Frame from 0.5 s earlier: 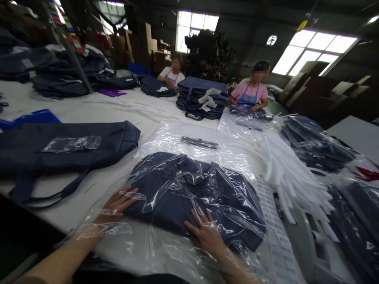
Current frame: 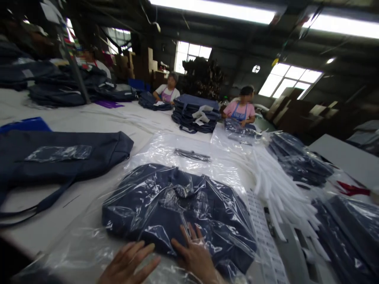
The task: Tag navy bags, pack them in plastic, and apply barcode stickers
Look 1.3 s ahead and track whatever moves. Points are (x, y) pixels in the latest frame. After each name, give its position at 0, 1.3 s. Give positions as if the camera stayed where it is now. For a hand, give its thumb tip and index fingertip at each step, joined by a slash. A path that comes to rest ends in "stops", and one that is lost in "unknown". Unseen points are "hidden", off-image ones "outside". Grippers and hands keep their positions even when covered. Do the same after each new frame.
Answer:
navy fabric bag: (178, 215) (188, 198)
clear plastic packing bag: (172, 225) (187, 206)
left hand: (145, 271)/(155, 260) (180, 229)/(192, 215)
right hand: (180, 252)/(174, 233) (181, 244)/(178, 230)

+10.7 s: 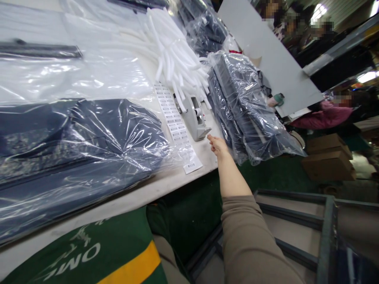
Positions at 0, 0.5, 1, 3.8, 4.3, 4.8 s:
navy fabric bag: (74, 158) (74, 158) (65, 168) (16, 196) outside (10, 170)
clear plastic packing bag: (80, 158) (80, 158) (66, 168) (9, 200) outside (16, 170)
strip of clear tape: (208, 136) (213, 140) (27, 159) hidden hidden hidden
right hand: (206, 134)/(209, 140) (214, 141)/(217, 144) (10, 163)/(48, 160) outside (47, 201)/(25, 205) (198, 162)/(205, 156)

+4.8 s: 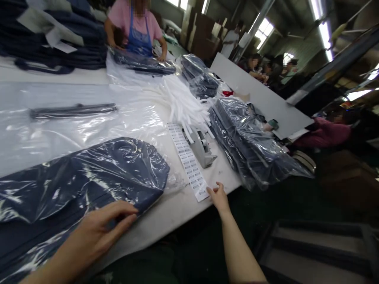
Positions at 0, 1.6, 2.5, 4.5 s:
navy fabric bag: (74, 201) outside outside (189, 36)
clear plastic packing bag: (77, 201) (6, 247) outside (188, 33)
small barcode sticker: hidden (192, 181) (54, 203) outside
left hand: (134, 220)/(134, 215) (197, 220)/(193, 206) (31, 233)/(46, 209) unknown
right hand: (210, 189)/(215, 183) (193, 179)/(193, 182) (67, 198)/(70, 203) (270, 101)/(268, 94)

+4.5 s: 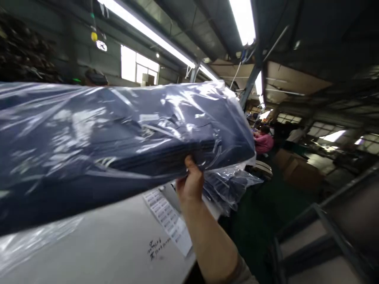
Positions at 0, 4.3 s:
right hand: (184, 158)/(189, 149) outside

